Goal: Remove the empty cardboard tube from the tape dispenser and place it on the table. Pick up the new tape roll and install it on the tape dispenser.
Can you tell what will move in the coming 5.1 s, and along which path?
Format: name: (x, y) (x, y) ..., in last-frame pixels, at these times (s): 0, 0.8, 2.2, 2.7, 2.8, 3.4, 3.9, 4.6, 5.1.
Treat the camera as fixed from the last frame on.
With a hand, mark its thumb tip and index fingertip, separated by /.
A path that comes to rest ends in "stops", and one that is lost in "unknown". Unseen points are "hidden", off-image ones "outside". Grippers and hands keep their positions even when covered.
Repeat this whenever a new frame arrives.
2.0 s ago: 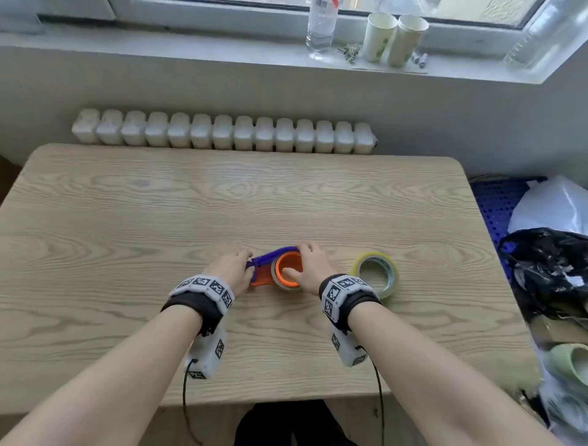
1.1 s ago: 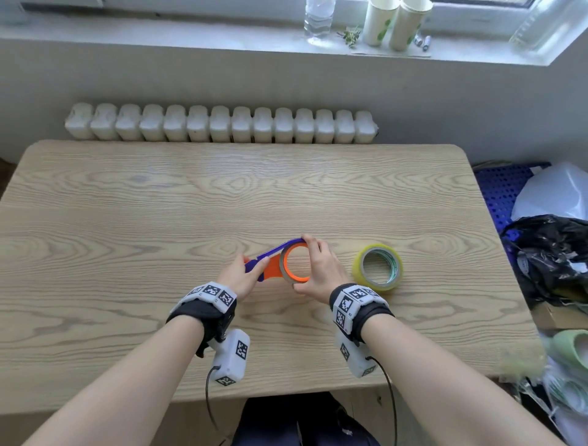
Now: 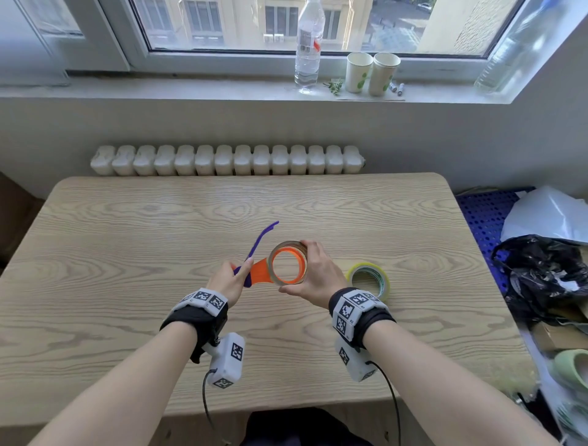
orange and blue tape dispenser: (266, 268) (251, 266) (305, 267) (300, 255) (306, 251) (305, 232) (296, 239) (301, 239) (299, 212)
empty cardboard tube: (288, 263) (314, 281) (316, 295) stops
yellowish tape roll: (367, 280) (367, 280) (363, 283) (370, 234) (362, 226) (331, 229) (323, 237) (325, 246) (321, 229)
left hand: (251, 258)/(244, 283) (233, 253)/(230, 277) (292, 250)/(289, 270) (288, 237)/(279, 264) (294, 232)/(283, 261) (298, 214)/(286, 241) (289, 223)/(285, 226) (289, 224)/(298, 226) (258, 171)/(277, 190)
right hand: (280, 287)/(302, 239) (305, 299)/(325, 261) (370, 306)/(365, 262) (361, 256)/(383, 214) (353, 249)/(374, 206) (326, 256)/(340, 198) (320, 269)/(333, 205) (327, 233)/(335, 198) (331, 213)/(335, 204)

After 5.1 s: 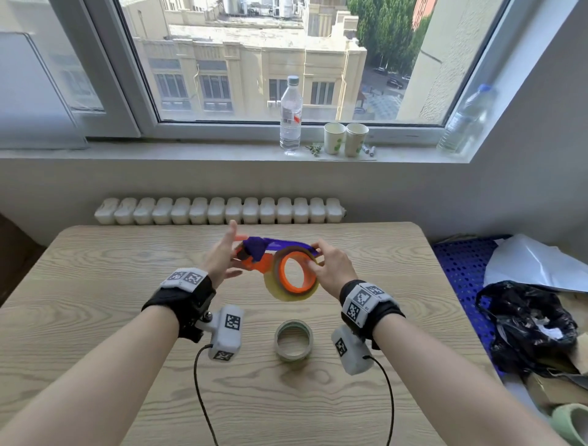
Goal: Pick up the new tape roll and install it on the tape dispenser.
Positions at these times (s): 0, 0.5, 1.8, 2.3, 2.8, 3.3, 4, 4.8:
orange and blue tape dispenser: (273, 257) (282, 216) (286, 211) (290, 216) (295, 220) (302, 222) stops
yellowish tape roll: (292, 273) (284, 245) (282, 242) (285, 247) (289, 253) (295, 256) stops
left hand: (236, 222)/(254, 238) (271, 232)/(287, 236) (279, 216)/(299, 225) (283, 223)/(299, 229) (288, 228)/(305, 233) (296, 232)/(314, 237) (303, 261)/(315, 243) (301, 263)/(308, 243)
right hand: (302, 258)/(306, 251) (295, 242)/(300, 239) (287, 232)/(284, 232) (288, 240)/(286, 237) (295, 224)/(294, 240) (302, 222)/(300, 243) (304, 224)/(298, 245) (300, 224)/(295, 245)

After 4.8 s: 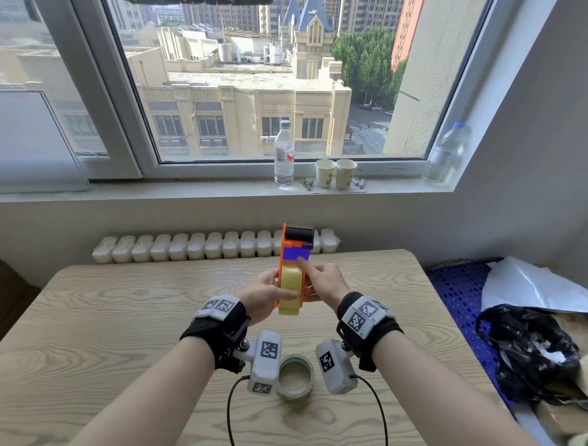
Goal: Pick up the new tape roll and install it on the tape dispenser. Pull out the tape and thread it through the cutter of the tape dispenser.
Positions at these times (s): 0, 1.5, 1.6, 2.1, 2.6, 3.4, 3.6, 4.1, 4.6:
orange and blue tape dispenser: (295, 257) (298, 268) (298, 268) (298, 275) (298, 282) (297, 282) (296, 283) (298, 283) (302, 284)
yellowish tape roll: (290, 290) (289, 301) (288, 301) (285, 303) (278, 308) stops
left hand: (299, 296)/(305, 275) (305, 291)/(312, 291) (303, 285)/(309, 292) (307, 294)/(304, 300) (298, 295)/(295, 304) (296, 292)/(294, 301) (298, 291)/(292, 304) (300, 288)/(293, 302) (298, 290)/(298, 302)
right hand: (297, 256)/(293, 278) (300, 271)/(300, 273) (302, 269)/(301, 272) (304, 274)/(300, 275) (309, 263)/(302, 264) (316, 255)/(315, 255) (314, 259)/(311, 260) (322, 251)/(322, 250) (323, 258)/(325, 256)

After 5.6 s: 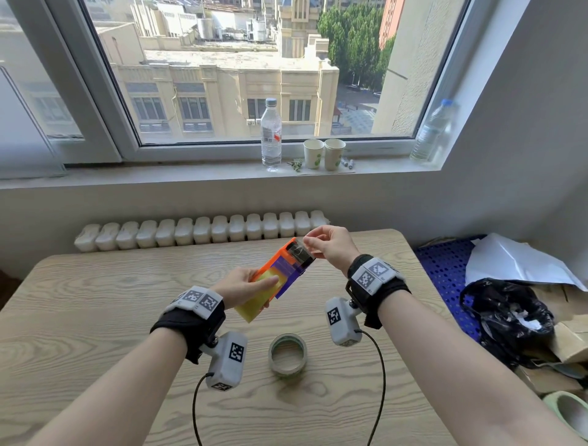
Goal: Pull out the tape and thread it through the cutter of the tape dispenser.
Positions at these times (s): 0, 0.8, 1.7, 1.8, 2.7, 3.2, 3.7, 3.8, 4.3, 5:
orange and blue tape dispenser: (282, 270) (283, 271) (291, 254) (291, 253) (292, 246) (292, 236) (270, 238) (264, 240) (265, 258) (263, 259)
yellowish tape roll: (258, 295) (258, 296) (274, 285) (273, 283) (281, 277) (285, 268) (251, 260) (248, 261) (239, 285) (231, 284)
left hand: (280, 276)/(279, 283) (274, 279)/(277, 286) (278, 258)/(288, 271) (279, 257)/(289, 270) (274, 245)/(290, 264) (277, 236)/(287, 248) (283, 241)/(278, 255) (275, 241)/(271, 251) (273, 260)/(267, 273) (272, 259)/(259, 269)
right hand: (305, 240)/(306, 241) (304, 244)/(305, 244) (295, 281)/(288, 264) (295, 280)/(288, 263) (294, 277)/(288, 266) (295, 262)/(299, 261) (262, 275)/(266, 257) (264, 275)/(263, 257) (296, 215)/(299, 212) (297, 225)/(294, 228)

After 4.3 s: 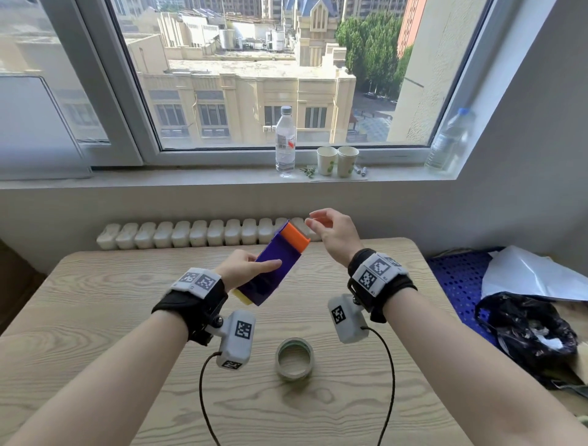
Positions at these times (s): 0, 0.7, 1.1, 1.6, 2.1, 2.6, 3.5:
orange and blue tape dispenser: (275, 261) (273, 262) (276, 261) (279, 262) (268, 261) (258, 292) (252, 329)
yellowish tape roll: (248, 286) (241, 285) (246, 285) (256, 288) (245, 289) (236, 299) (229, 335)
left hand: (282, 263)/(275, 275) (281, 262)/(268, 272) (282, 260)/(275, 272) (286, 259)/(280, 273) (273, 258)/(270, 270) (258, 298)/(249, 307) (251, 345)/(240, 342)
right hand: (306, 220)/(310, 217) (306, 230)/(304, 232) (310, 230)/(307, 235) (310, 238)/(308, 243) (305, 241)/(305, 243) (301, 273)/(301, 275) (299, 332)/(299, 336)

